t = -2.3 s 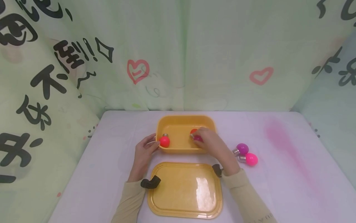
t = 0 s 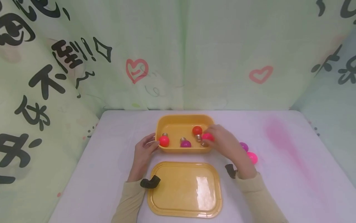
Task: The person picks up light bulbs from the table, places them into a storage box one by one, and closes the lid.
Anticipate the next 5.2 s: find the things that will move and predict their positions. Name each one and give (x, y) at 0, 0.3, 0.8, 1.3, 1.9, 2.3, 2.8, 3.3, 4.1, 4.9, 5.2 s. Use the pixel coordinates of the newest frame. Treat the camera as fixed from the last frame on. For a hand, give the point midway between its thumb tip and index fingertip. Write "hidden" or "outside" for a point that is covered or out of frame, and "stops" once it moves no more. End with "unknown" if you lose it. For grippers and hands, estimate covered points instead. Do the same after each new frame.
purple light bulb: (244, 147) (244, 147) (244, 147) (244, 147) (241, 147) (240, 145) (236, 137) (230, 133) (215, 130) (203, 132) (198, 133)
right hand: (208, 139) (216, 138) (228, 138) (235, 143) (240, 146) (240, 146) (236, 139) (230, 135) (216, 131) (203, 133) (199, 134)

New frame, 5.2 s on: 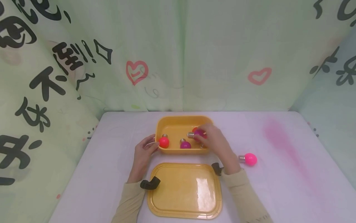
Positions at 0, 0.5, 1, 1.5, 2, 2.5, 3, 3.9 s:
purple light bulb: (198, 134) (195, 136) (193, 137) (189, 139) stops
right hand: (199, 135) (196, 136) (194, 138) (194, 138) (195, 138) (200, 138) (210, 141) (229, 147)

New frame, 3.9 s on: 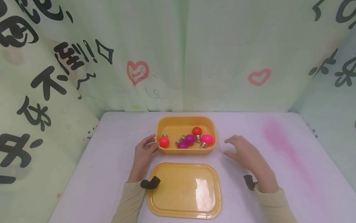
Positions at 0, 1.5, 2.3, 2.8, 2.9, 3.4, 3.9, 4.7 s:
pink light bulb: hidden (244, 159) (236, 150) (228, 144) (225, 143) (214, 139) (204, 137) (196, 138)
right hand: (229, 147) (241, 158) (233, 149) (223, 144) (221, 143) (211, 139) (201, 138) (195, 136)

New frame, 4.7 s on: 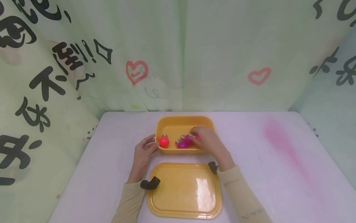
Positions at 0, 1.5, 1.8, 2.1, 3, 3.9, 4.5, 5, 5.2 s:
left hand: (163, 138) (163, 138) (163, 138) (161, 139) (158, 152) (155, 168) (157, 172) stops
right hand: (195, 136) (196, 136) (198, 137) (200, 138) (218, 151) (220, 171) (219, 175) (220, 172) (220, 170)

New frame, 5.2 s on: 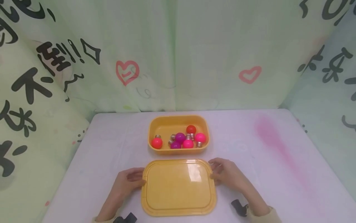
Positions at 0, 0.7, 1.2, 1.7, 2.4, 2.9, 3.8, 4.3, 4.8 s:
yellow storage box lid: (179, 187) (179, 182) (178, 176) (177, 168) (178, 152) (179, 148) (179, 149) (179, 146) (178, 143)
left hand: (151, 175) (150, 169) (148, 164) (147, 158) (144, 150) (143, 146) (144, 145) stops
right hand: (213, 169) (215, 166) (216, 163) (218, 156) (221, 146) (223, 144) (220, 145) (220, 139) (218, 137)

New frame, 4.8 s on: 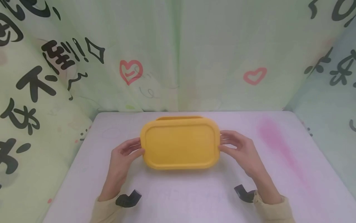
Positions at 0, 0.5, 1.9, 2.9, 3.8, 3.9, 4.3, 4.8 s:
yellow storage box lid: (181, 144) (180, 140) (181, 132) stops
left hand: (149, 143) (150, 139) (155, 129) stops
right hand: (221, 139) (220, 135) (216, 126) stops

